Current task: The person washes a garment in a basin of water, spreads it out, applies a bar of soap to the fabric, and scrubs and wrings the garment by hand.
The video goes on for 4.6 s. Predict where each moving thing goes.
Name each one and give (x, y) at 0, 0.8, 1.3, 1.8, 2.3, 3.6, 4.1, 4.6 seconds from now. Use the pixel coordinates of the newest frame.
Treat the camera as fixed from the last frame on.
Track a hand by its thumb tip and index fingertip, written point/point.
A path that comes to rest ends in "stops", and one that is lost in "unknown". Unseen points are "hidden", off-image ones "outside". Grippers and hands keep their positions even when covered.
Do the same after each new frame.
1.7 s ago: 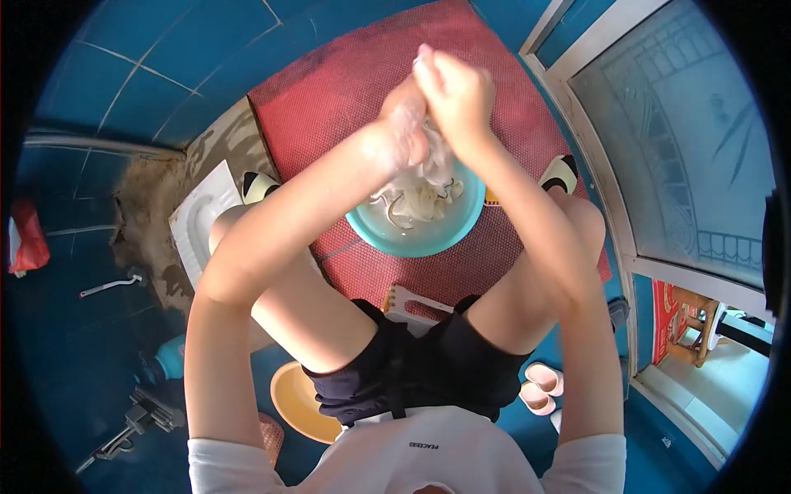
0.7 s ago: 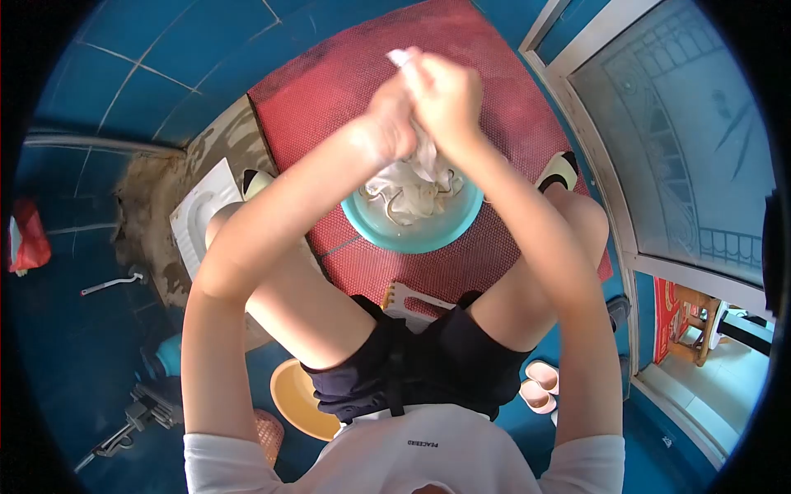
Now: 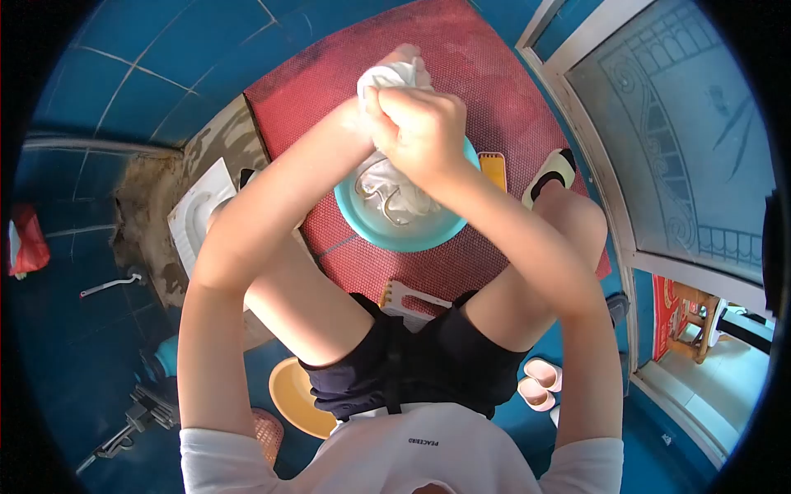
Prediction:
white patterned garment: (393, 167) (379, 174) (410, 138) (426, 113) (383, 169) (430, 148) (383, 173) (409, 172)
left hand: (393, 65)/(420, 75) (382, 62)/(398, 72) (441, 31)/(452, 58) (402, 29)/(407, 41) (377, 37)/(420, 54) (452, 52)/(478, 69) (399, 58)/(421, 79) (404, 61)/(422, 84)
right hand: (376, 90)/(385, 96) (368, 104)/(383, 120) (443, 51)/(404, 68) (509, 23)/(490, 23) (380, 90)/(385, 77) (474, 27)/(464, 38) (391, 110)/(401, 111) (401, 68)/(416, 99)

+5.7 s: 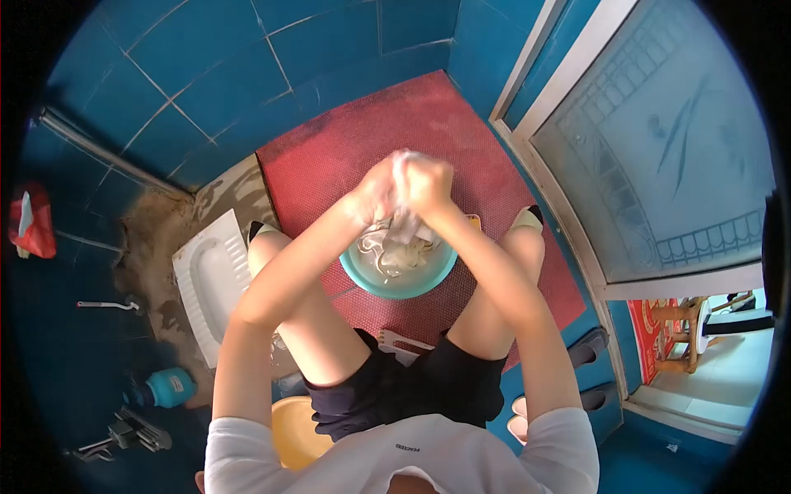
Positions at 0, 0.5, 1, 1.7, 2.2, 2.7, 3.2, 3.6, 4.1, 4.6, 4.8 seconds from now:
white patterned garment: (403, 225) (407, 224) (408, 213) (393, 187) (398, 174) (404, 177) (405, 193) (409, 186) stops
left hand: (406, 154)/(410, 169) (407, 153)/(418, 164) (408, 162)/(412, 179) (373, 114)/(387, 127) (354, 110)/(368, 120) (369, 120)/(390, 127) (384, 131)/(401, 147) (388, 133)/(404, 139) (405, 143)/(414, 142) (399, 137)/(405, 140) (400, 134)/(406, 139)
right hand: (385, 180)/(400, 194) (392, 174)/(406, 191) (412, 148)/(420, 170) (408, 161)/(406, 171) (444, 130)/(444, 143) (471, 123)/(461, 123) (457, 130)/(449, 130) (453, 130)/(435, 125) (464, 124)/(444, 119) stops

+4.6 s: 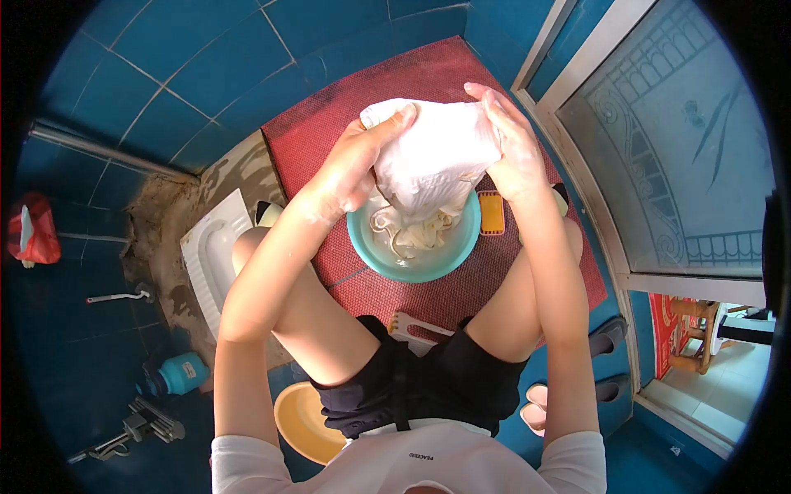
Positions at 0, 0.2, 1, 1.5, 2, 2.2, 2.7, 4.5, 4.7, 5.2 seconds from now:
white patterned garment: (426, 170) (427, 169) (430, 177) (399, 160) (420, 157) (429, 155) (425, 145) (401, 160) (420, 201) (414, 191)
left hand: (411, 110)/(420, 113) (412, 107)/(421, 112) (432, 135)/(432, 139) (359, 88)/(370, 91) (372, 89)/(368, 96) (380, 84)/(376, 89) (372, 70)/(375, 79) (422, 135)/(434, 140) (413, 129)/(430, 138) (397, 127)/(424, 128)
right hand: (490, 94)/(467, 90) (489, 93)/(468, 89) (480, 97)/(464, 92) (434, 149)/(425, 153) (484, 99)/(472, 99) (511, 89)/(491, 98) (509, 90)/(493, 89) (373, 169)/(391, 172) (381, 142)/(400, 154) (390, 139)/(405, 157)

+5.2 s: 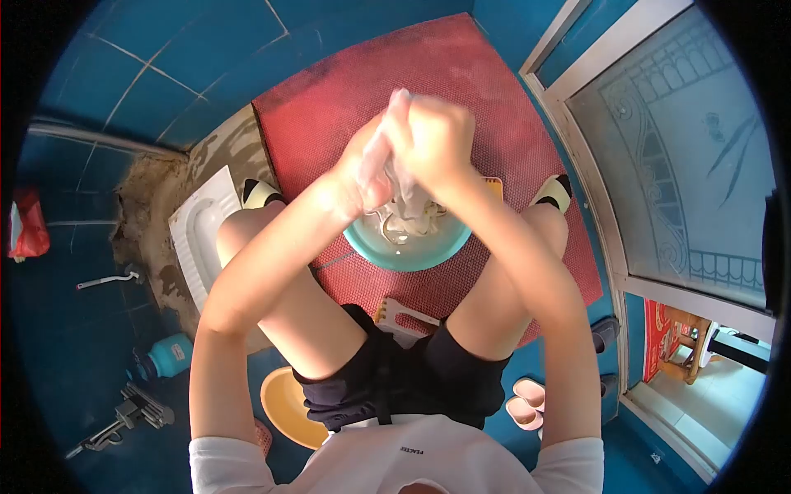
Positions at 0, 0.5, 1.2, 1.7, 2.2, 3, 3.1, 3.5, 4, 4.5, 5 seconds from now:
white patterned garment: (403, 188) (387, 198) (385, 174) (387, 180) (425, 174) (411, 177) (420, 178) (426, 178) (427, 181) (414, 160) (381, 160)
left hand: (386, 111)/(420, 113) (373, 119)/(406, 116) (410, 131)/(425, 143) (370, 86)/(387, 106) (423, 130)/(431, 146) (393, 103)/(404, 114) (431, 155)/(427, 150) (439, 142)/(452, 149) (422, 132)/(440, 145) (381, 90)/(426, 104) (370, 91)/(359, 73)
right hand: (377, 126)/(395, 147) (371, 136)/(391, 159) (361, 200)/(387, 195) (404, 118)/(403, 139) (489, 100)/(474, 101) (460, 153)/(447, 142) (472, 129)/(460, 117) (455, 136)/(448, 123) (443, 150)/(433, 131) (382, 216)/(379, 166) (388, 169)/(378, 161)

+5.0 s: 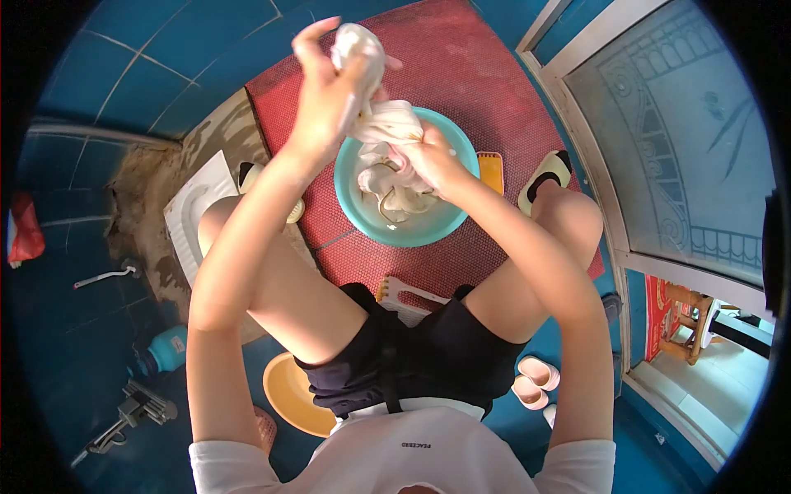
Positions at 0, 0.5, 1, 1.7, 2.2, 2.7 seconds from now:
white patterned garment: (386, 123) (400, 166) (405, 159) (397, 160) (399, 141) (400, 116)
left hand: (376, 51)/(363, 35) (432, 102)/(421, 98) (433, 88)/(418, 103) (429, 91)/(413, 113) (387, 88)/(389, 90) (375, 41)/(377, 36)
right hand: (391, 135)/(381, 127) (406, 116)/(394, 129) (400, 128)/(387, 137) (397, 138)/(384, 147) (404, 122)/(398, 124) (397, 130)/(391, 107)

